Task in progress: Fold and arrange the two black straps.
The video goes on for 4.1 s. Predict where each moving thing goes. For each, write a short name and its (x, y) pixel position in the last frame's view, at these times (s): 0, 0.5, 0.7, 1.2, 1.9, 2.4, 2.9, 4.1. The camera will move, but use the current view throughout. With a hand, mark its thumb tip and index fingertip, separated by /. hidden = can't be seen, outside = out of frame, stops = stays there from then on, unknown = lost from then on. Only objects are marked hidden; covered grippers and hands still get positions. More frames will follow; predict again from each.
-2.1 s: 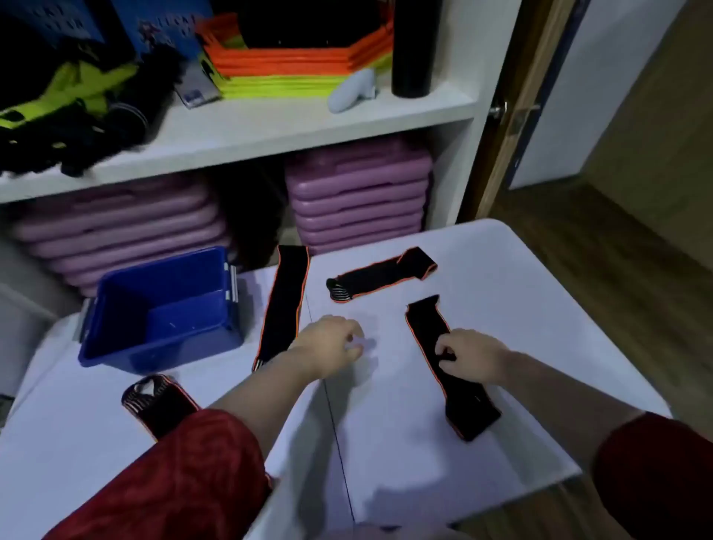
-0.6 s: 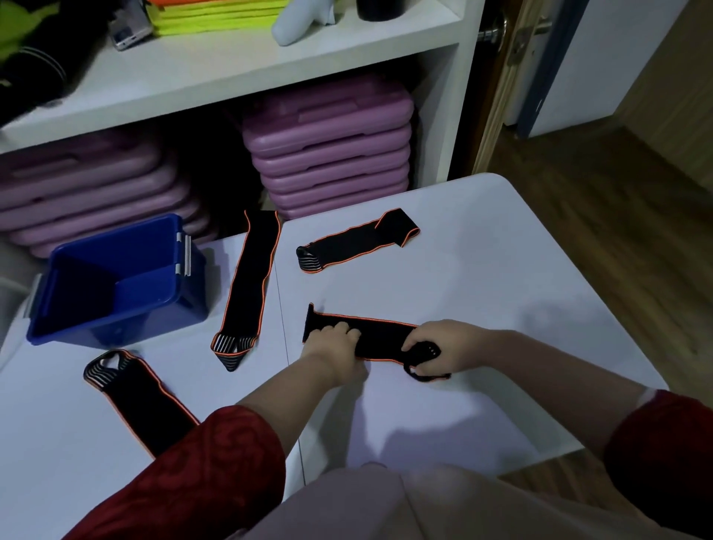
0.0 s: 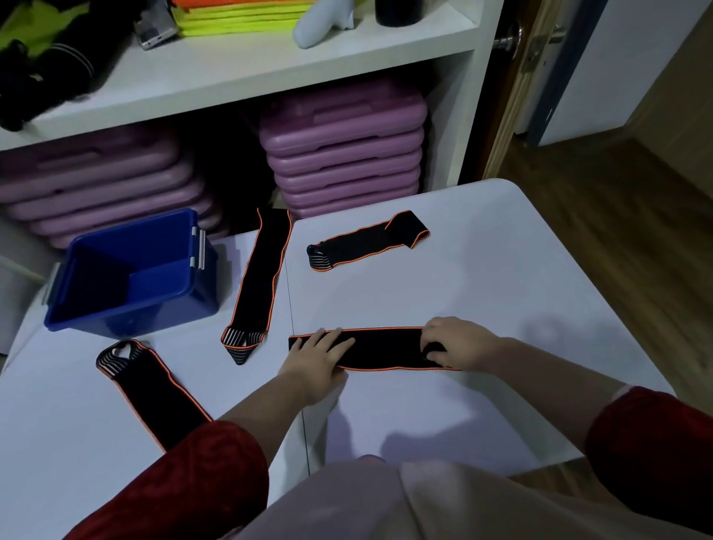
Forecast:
black strap with orange edges: (382, 349) (368, 336) (370, 327) (372, 332) (378, 279) (372, 311) stops
black strap with orange edges: (368, 242) (368, 242) (368, 242) (368, 242) (368, 242) (361, 240) (351, 211) (385, 307)
left hand: (343, 370)/(351, 335) (331, 363)/(327, 332) (341, 368)/(331, 339) (360, 396)/(369, 354) (367, 314)/(369, 285) (322, 262)/(327, 249) (312, 250)/(306, 232) (360, 380)/(370, 365)
right hand: (432, 357)/(423, 354) (453, 322)/(439, 301) (417, 360)/(413, 338) (391, 310)/(396, 299) (410, 244)/(415, 231) (403, 236)/(411, 219) (393, 202)/(398, 193) (410, 388)/(398, 377)

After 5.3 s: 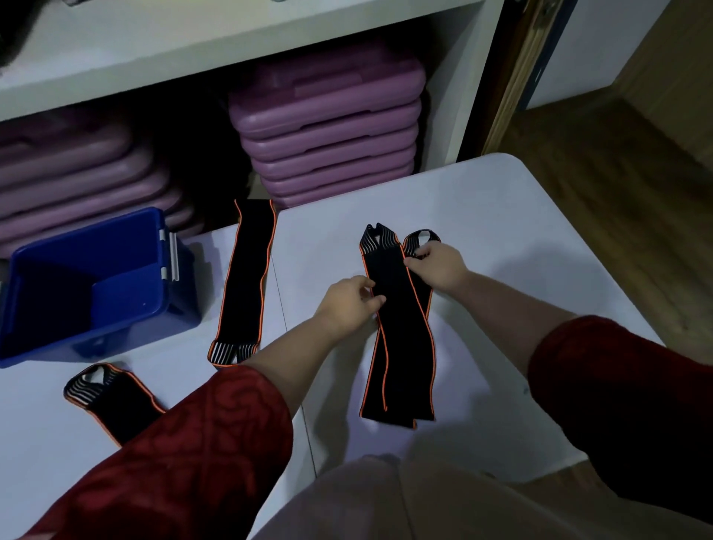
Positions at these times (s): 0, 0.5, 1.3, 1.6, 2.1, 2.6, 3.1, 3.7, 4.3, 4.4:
black strap with orange edges: (378, 362) (378, 362) (378, 362) (378, 362) (378, 362) (410, 368) (412, 379) (414, 384) (414, 403) (415, 403)
black strap with orange edges: (401, 323) (397, 313) (415, 298) (410, 314) (408, 314) (407, 327) (405, 332) (405, 332) (405, 340) (405, 341)
left hand: (382, 296)/(371, 286) (375, 277)/(367, 264) (387, 330)/(381, 342) (380, 352)/(377, 349) (374, 380)/(381, 333) (403, 433)/(389, 372) (408, 437)/(398, 401) (404, 436)/(389, 395) (390, 430)/(393, 403) (390, 432)/(393, 409)
right hand: (406, 259)/(418, 266) (396, 251)/(403, 257) (444, 225)/(445, 215) (434, 251)/(434, 234) (438, 264)/(438, 243) (428, 336)/(432, 327) (419, 372)/(412, 355) (439, 415)/(423, 386) (419, 453)/(407, 418) (416, 446)/(408, 422)

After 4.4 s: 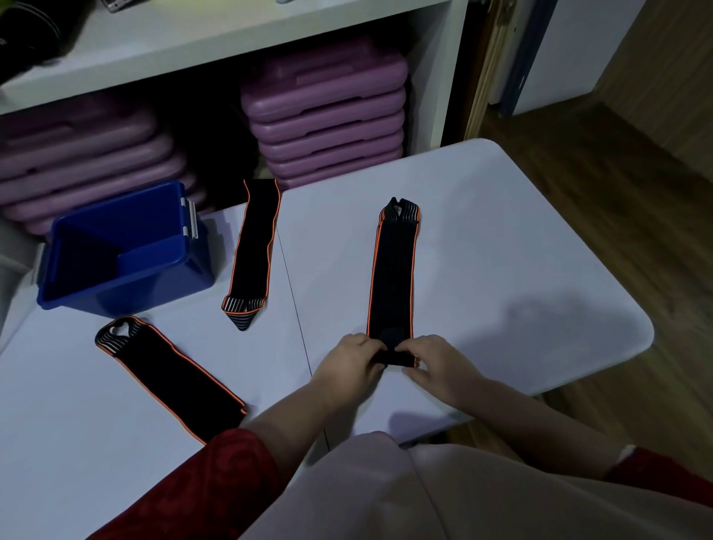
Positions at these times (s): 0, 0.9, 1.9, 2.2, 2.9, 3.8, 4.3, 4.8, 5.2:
black strap with orange edges: (393, 285) (394, 295) (387, 274) (389, 274) (392, 270) (390, 255) (385, 257) (355, 286) (307, 316)
black strap with orange edges: (393, 281) (394, 291) (390, 277) (392, 278) (393, 274) (390, 259) (385, 260) (356, 290) (310, 317)
left hand: (382, 360)/(385, 344) (381, 364)/(384, 330) (389, 342)/(386, 310) (386, 338)/(384, 296) (388, 317)/(392, 306) (387, 290)/(379, 262) (382, 285)/(374, 251) (351, 298)/(345, 279) (299, 327)/(296, 302)
right hand: (405, 370)/(398, 353) (401, 372)/(397, 344) (391, 322)/(391, 290) (404, 348)/(397, 315) (411, 323)/(409, 322) (408, 273)/(412, 271) (410, 287)/(393, 260) (370, 289)/(366, 283) (318, 318)/(317, 311)

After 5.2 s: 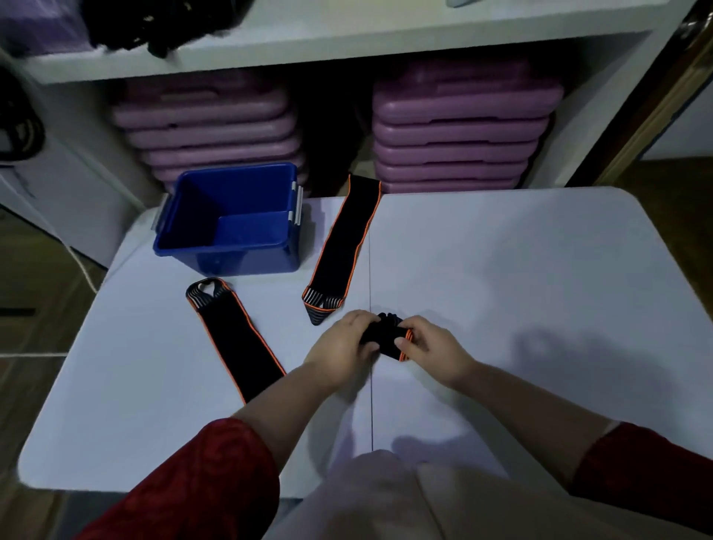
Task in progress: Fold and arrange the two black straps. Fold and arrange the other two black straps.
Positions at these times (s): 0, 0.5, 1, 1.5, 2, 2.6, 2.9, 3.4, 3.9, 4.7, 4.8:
black strap with orange edges: (387, 336) (277, 337) (257, 289) (250, 285) (257, 286) stops
black strap with orange edges: (387, 335) (276, 336) (257, 289) (252, 283) (259, 285) stops
black strap with orange edges: (239, 345) (239, 345) (250, 363) (226, 362) (276, 368) (391, 346) (402, 340) stops
black strap with orange edges: (343, 247) (343, 247) (343, 247) (343, 247) (343, 247) (343, 247) (346, 242) (355, 230) (334, 284) (348, 279) (360, 272)
left hand: (374, 343)/(377, 317) (261, 343)/(263, 309) (211, 352)/(216, 316) (189, 369)/(190, 336) (259, 411)/(266, 365) (346, 373)/(348, 346) (349, 314)/(343, 299) (338, 273)/(339, 271) (283, 350)/(286, 340) (268, 318)/(267, 312) (272, 304)/(272, 300)
right hand: (397, 341)/(397, 333) (272, 350)/(283, 332) (251, 305)/(255, 279) (244, 324)/(242, 299) (297, 382)/(298, 369) (467, 355)/(469, 321) (476, 327)/(472, 299) (451, 290)/(447, 278) (380, 271)/(374, 266) (413, 236)/(413, 240) (440, 235)/(441, 241)

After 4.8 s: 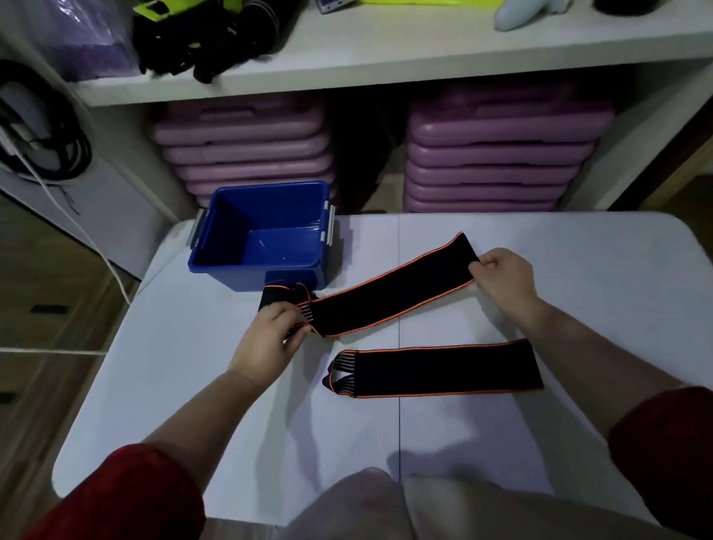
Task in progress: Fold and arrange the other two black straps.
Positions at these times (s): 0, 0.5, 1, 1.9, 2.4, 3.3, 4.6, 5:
black strap with orange edges: (435, 371) (435, 371) (436, 384) (460, 335) (456, 336) (471, 329) (474, 335) (469, 329)
black strap with orange edges: (390, 295) (424, 363) (430, 366) (451, 326) (447, 331) (462, 331) (462, 321) (458, 319)
left hand: (304, 330)/(303, 325) (324, 371)/(325, 365) (377, 404)/(370, 365) (386, 324)/(386, 320) (433, 308)/(416, 287) (448, 294)/(439, 302) (466, 407)/(465, 386) (473, 408)/(462, 381)
right hand: (478, 265)/(478, 270) (533, 382)/(542, 389) (528, 381)/(531, 358) (516, 387)/(531, 353) (477, 393)/(474, 368) (486, 309)/(504, 307) (496, 411)/(492, 383) (488, 390)/(483, 375)

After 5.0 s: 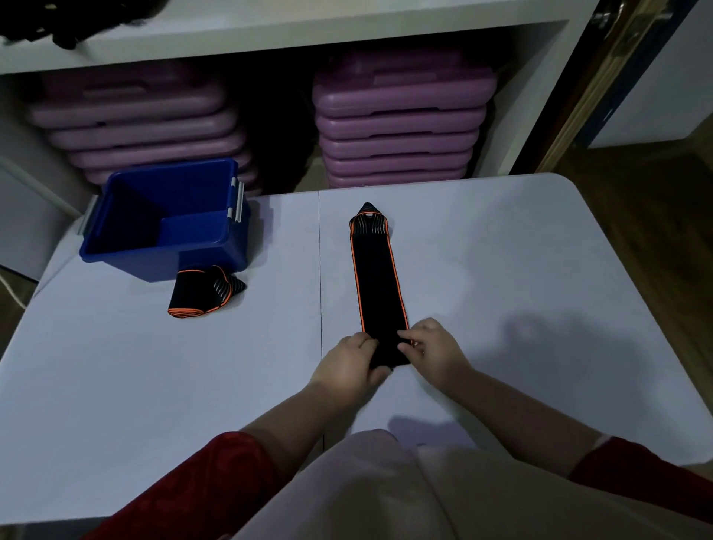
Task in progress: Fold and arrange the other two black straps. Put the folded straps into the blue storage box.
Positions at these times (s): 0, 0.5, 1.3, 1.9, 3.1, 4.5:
black strap with orange edges: (379, 289) (379, 286) (378, 293) (391, 284) (398, 312) (140, 229)
black strap with orange edges: (379, 285) (379, 282) (378, 290) (390, 280) (398, 310) (142, 227)
left hand: (386, 363)/(378, 340) (381, 355)/(377, 340) (376, 357)/(375, 317) (376, 331)/(378, 296) (388, 336)/(388, 306) (113, 241)/(114, 231)
right hand: (402, 346)/(399, 333) (411, 352)/(401, 338) (398, 359)/(399, 320) (394, 310)/(407, 325) (411, 344)/(411, 304) (127, 217)/(144, 202)

